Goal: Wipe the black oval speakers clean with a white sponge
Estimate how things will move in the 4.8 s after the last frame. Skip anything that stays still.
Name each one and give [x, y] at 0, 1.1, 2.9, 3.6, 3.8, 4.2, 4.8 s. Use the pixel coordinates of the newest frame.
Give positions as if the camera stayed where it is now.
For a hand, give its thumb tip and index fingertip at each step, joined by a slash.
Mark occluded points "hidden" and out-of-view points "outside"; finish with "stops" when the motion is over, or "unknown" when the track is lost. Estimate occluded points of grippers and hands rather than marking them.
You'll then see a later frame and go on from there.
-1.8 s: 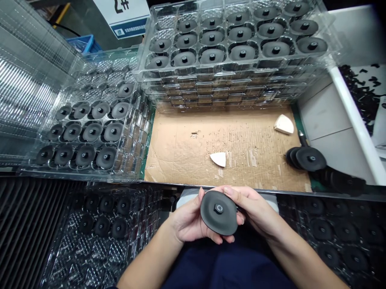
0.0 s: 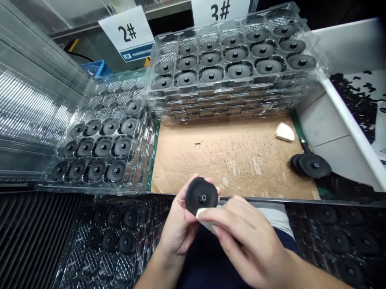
black oval speaker: [201, 197] [208, 189] [218, 211] [210, 197] [215, 197] [212, 213] [212, 223]
white wedge sponge: [206, 218] [219, 212] [196, 194] [232, 163] stops
left hand: [210, 205]/[204, 175] [205, 200]/[202, 171] [209, 209]/[223, 190] [197, 199]/[206, 168] [223, 216]/[188, 168] [224, 235]/[189, 175] [222, 247]/[197, 176]
right hand: [211, 207]/[192, 200] [232, 202]/[216, 194] [221, 187]/[201, 190] [240, 180]/[229, 184] [240, 186]/[234, 186] [220, 218]/[215, 211] [218, 228]/[212, 219]

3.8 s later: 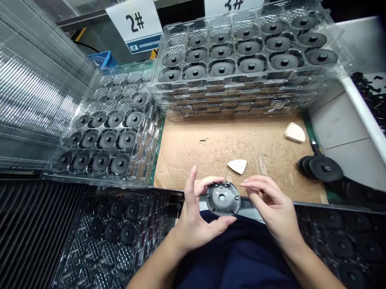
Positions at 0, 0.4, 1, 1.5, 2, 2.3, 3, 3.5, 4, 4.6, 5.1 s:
black oval speaker: [223, 198] [219, 214] [219, 224] [240, 223] outside outside hidden hidden hidden hidden hidden
stack of black oval speakers: [362, 196] [362, 196] [362, 196] [362, 196] [362, 196] [362, 196] [362, 196] [362, 196] [355, 193] [246, 207] [240, 199]
stack of black oval speakers: [321, 169] [321, 169] [321, 169] [321, 169] [321, 169] [321, 169] [321, 169] [321, 169] [321, 169] [321, 169] [309, 161]
left hand: [229, 218]/[195, 166] [231, 237]/[197, 174] [229, 249]/[204, 176] [242, 231]/[217, 175] [327, 265]/[306, 228] [328, 277]/[310, 241] outside/[278, 262] [251, 264]/[252, 239] [231, 217]/[235, 207] [252, 200]/[247, 186] [241, 186]/[237, 177]
right hand: [247, 188]/[241, 188] [228, 220]/[222, 212] [226, 230]/[219, 220] [254, 225]/[244, 215] outside outside [346, 268]/[342, 258] [356, 193]/[364, 187] [355, 183]/[361, 179] [249, 211]/[258, 181] [301, 162]/[313, 158]

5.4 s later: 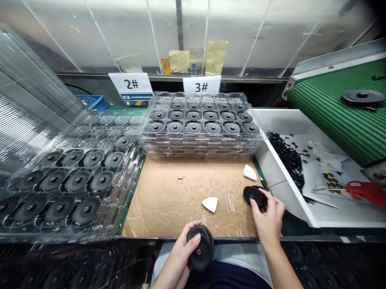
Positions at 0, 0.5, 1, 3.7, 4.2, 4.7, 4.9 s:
stack of black oval speakers: [200, 247] [178, 280] outside hidden hidden hidden hidden
stack of black oval speakers: [256, 197] [185, 280] outside hidden hidden hidden hidden
black oval speaker: [363, 97] [363, 97] [363, 97] [363, 97] [363, 97] [324, 90] [252, 224]
left hand: [201, 234]/[200, 223] [169, 253]/[178, 246] outside unknown
right hand: [253, 198]/[259, 190] [188, 281]/[182, 260] outside/[168, 274] unknown

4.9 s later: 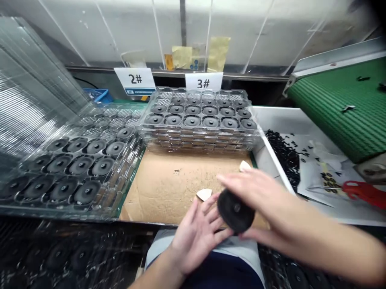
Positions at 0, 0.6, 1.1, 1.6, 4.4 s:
white wedge sponge: [204, 194] [204, 194] [204, 194] [204, 194] [192, 198]
black oval speaker: [236, 210] [203, 227] [194, 229] [187, 224] hidden
left hand: [197, 197]/[217, 195] [196, 199]/[218, 196] [188, 203]/[207, 199] [173, 209]/[191, 201] unknown
right hand: [236, 216]/[222, 165] [212, 255]/[221, 204] [195, 247]/[197, 207] [182, 247]/[191, 208] [195, 201]/[183, 198]

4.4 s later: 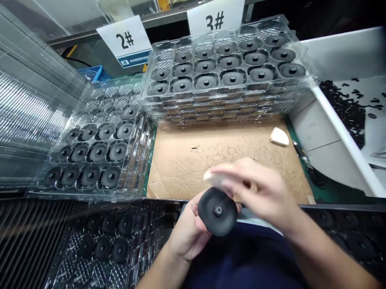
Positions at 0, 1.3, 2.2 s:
white wedge sponge: [218, 179] hidden [250, 197]
right hand: [226, 186]/[210, 182] [247, 206]/[221, 209] [251, 207]/[234, 200]

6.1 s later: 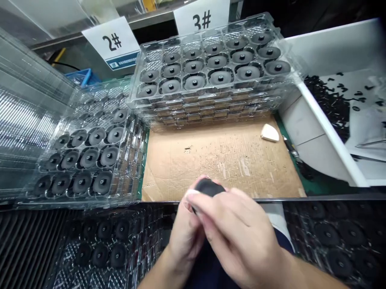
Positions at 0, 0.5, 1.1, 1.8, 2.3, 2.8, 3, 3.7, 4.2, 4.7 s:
white wedge sponge: [192, 195] [230, 208] [219, 162] [228, 169] stops
black oval speaker: [207, 214] [206, 211] [197, 217] [162, 210] [185, 219] outside outside [67, 262] [39, 269] hidden
right hand: [220, 218]/[199, 203] [233, 210]/[214, 203] [223, 165]/[212, 158] [230, 185]/[227, 172] [217, 216]/[210, 213] [205, 198]/[207, 195] [209, 200]/[208, 194] unknown

